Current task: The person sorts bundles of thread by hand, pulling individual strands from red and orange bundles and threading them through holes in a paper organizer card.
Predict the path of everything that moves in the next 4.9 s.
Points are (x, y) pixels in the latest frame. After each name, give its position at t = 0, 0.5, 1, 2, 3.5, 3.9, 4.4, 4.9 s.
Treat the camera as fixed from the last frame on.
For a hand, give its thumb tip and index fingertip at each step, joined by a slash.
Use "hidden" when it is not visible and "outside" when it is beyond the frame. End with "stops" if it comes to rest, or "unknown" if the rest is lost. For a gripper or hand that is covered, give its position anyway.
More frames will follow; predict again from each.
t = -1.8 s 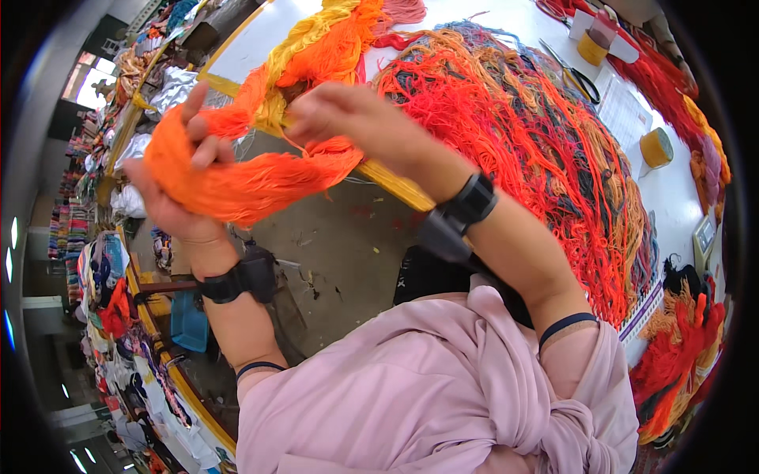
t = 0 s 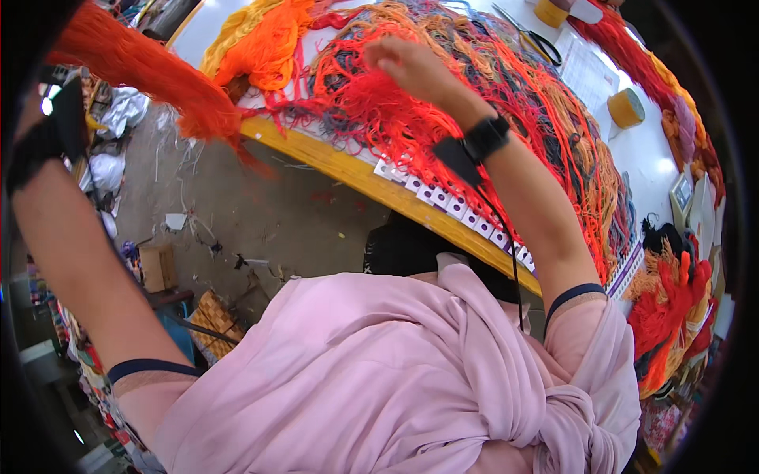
right hand: (384, 64)/(372, 57) (397, 116)/(394, 119) (405, 130)/(401, 139) (440, 107)/(431, 113) (422, 120)/(408, 132) (415, 122)/(410, 130) (403, 140)/(398, 143) (401, 141)/(398, 144)

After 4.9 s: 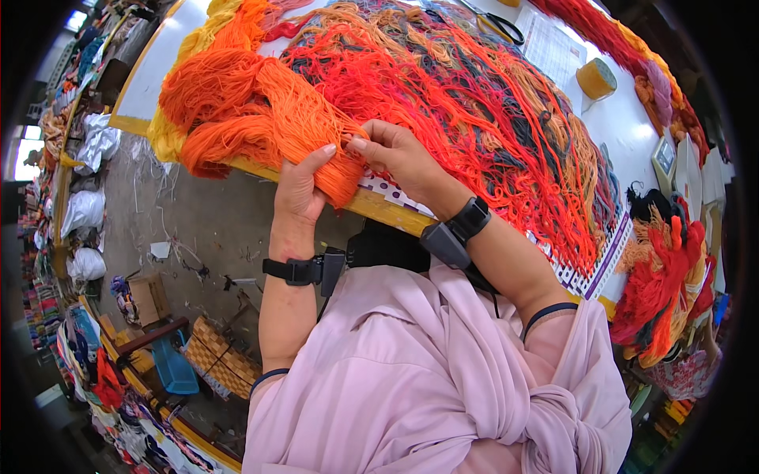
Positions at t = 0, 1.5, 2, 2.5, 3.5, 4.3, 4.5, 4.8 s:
large orange thread bundle: (261, 110) (171, 164) (147, 222) (54, 116) (248, 116) (245, 115) stops
thin bunch of orange strands: hidden (399, 52) (510, 107) (579, 156) (499, 166) (487, 167) stops
white and purple paper organizer card: (397, 196) (397, 196) (397, 196) (397, 196) (410, 205) (396, 200) stops
left hand: (329, 147)/(322, 124) (63, 184)/(71, 162) (24, 257)/(22, 245) outside (333, 170)/(333, 162) (314, 157)/(318, 154) (310, 153)/(321, 155) (320, 168)/(325, 168)
right hand: (353, 145)/(352, 148) (515, 40)/(492, 30) (694, 131)/(696, 126) (484, 105)/(476, 100) (350, 168)/(355, 168) (350, 182)/(357, 174) (350, 183)/(357, 177) (349, 174)/(359, 174)

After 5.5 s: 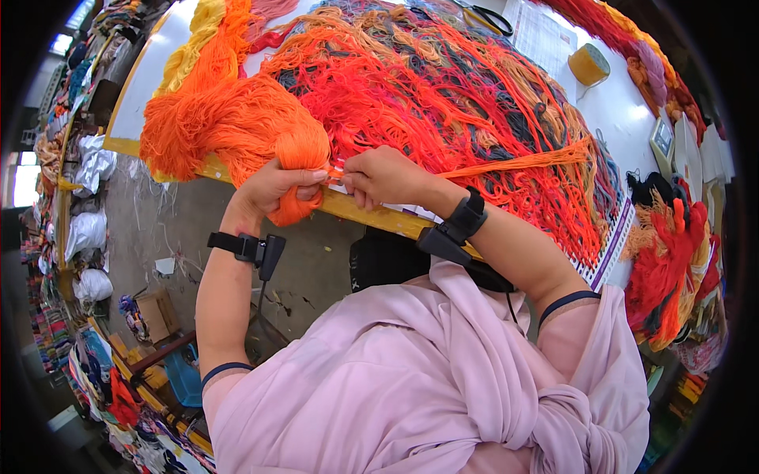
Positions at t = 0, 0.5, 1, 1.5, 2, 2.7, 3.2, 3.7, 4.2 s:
large orange thread bundle: (243, 127) (246, 123) (205, 123) (251, 133) (245, 137) (246, 132) stops
thin bunch of orange strands: (480, 168) (475, 175) (254, 137) hidden hidden hidden hidden hidden hidden
left hand: (323, 174)/(326, 172) (318, 165)/(322, 161) (154, 85)/(162, 81) (310, 129)/(329, 130) (321, 156)/(326, 139) (334, 164)/(329, 142) stops
right hand: (351, 177)/(356, 192) (352, 178)/(358, 194) (350, 185)/(357, 196) (368, 136)/(360, 130) (344, 162)/(343, 170) (365, 156)/(360, 168) (371, 153)/(363, 163) (372, 152)/(363, 163) (351, 172)/(352, 174)

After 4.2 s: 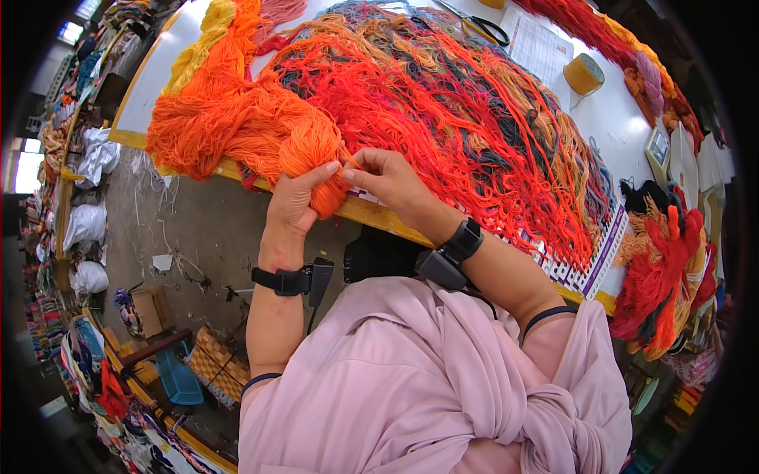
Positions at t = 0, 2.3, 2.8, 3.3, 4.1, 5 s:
large orange thread bundle: (249, 128) (193, 118) (254, 138) (186, 107) (253, 137) (250, 141)
thin bunch of orange strands: hidden (555, 122) (476, 155) (475, 153) (473, 156) (467, 155)
white and purple paper organizer card: (374, 198) (374, 198) (395, 203) (386, 206) (403, 207) (401, 208)
left hand: (333, 166)/(329, 143) (116, 70)/(116, 73) (335, 172)/(339, 174) (140, 62)/(138, 59) (343, 177)/(344, 174) (339, 178)/(340, 174)
right hand: (346, 170)/(346, 173) (685, 170)/(686, 163) (366, 178)/(367, 184) (362, 181)/(363, 182) (361, 174)/(365, 175) (361, 178)/(367, 177)

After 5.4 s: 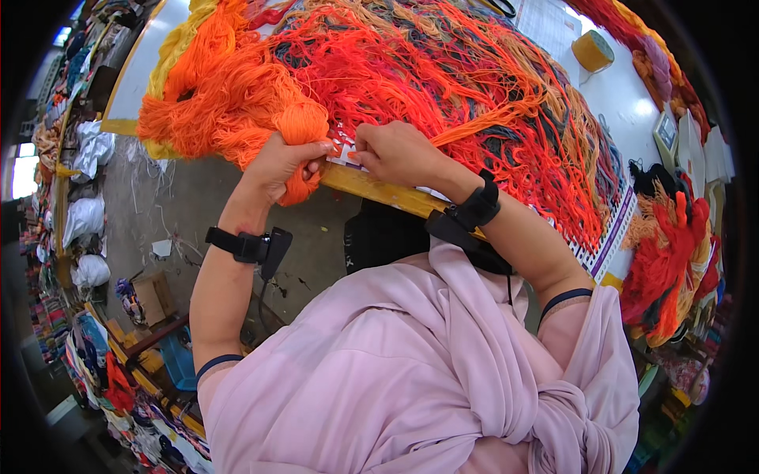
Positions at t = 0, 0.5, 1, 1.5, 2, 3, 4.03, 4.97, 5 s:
large orange thread bundle: (241, 115) (249, 109) (192, 104) (230, 83) (253, 84) (271, 101) (254, 104) stops
thin bunch of orange strands: (470, 128) (466, 129) (256, 117) (318, 129) (318, 129) hidden hidden hidden hidden
left hand: (329, 145)/(327, 146) (339, 152)/(343, 149) (132, 70)/(137, 67) (284, 51)/(290, 51) (282, 55)/(288, 57) (334, 112)/(341, 114) (317, 96)/(348, 99) (316, 100)/(344, 93) (317, 99)/(344, 93)
right hand: (359, 155)/(366, 150) (363, 146)/(366, 158) (364, 157)/(373, 167) (420, 85)/(403, 94) (562, 54)/(563, 49) (558, 147)/(556, 148) (349, 109)/(353, 107) (362, 121)/(362, 118) (352, 127)/(352, 125)

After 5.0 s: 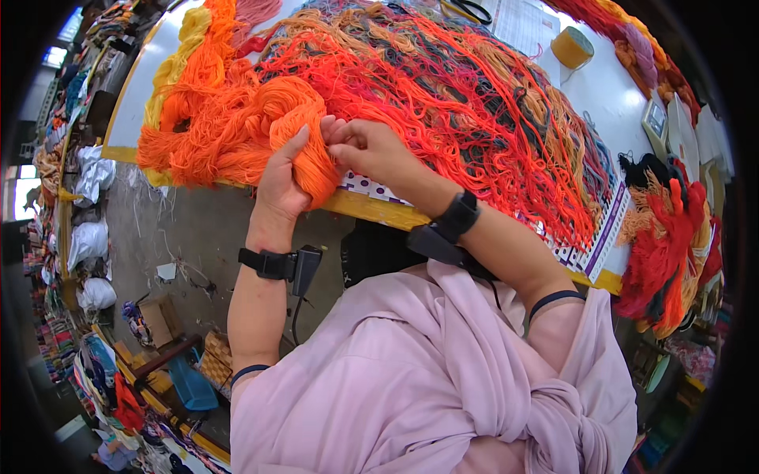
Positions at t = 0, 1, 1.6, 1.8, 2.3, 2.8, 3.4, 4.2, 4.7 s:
large orange thread bundle: (243, 130) (245, 132) (246, 132) (246, 132) (245, 133) (246, 133) (247, 133) (224, 130) (196, 122)
thin bunch of orange strands: hidden hidden hidden hidden hidden hidden hidden (375, 75) (443, 113)
left hand: (303, 125)/(328, 117) (302, 128)/(330, 125) (327, 154)/(322, 133) (329, 154)/(325, 133) (330, 157)/(328, 137) (330, 157)/(327, 136) (326, 151)/(323, 135) (158, 114)/(166, 105) (174, 82)/(176, 84)
right hand: (338, 149)/(338, 147) (327, 150)/(329, 155) (347, 150)/(348, 158) (352, 147)/(349, 154) (354, 145)/(350, 154) (358, 138)/(349, 154) (337, 160)/(338, 159) (468, 62)/(450, 67) (617, 117)/(612, 114)

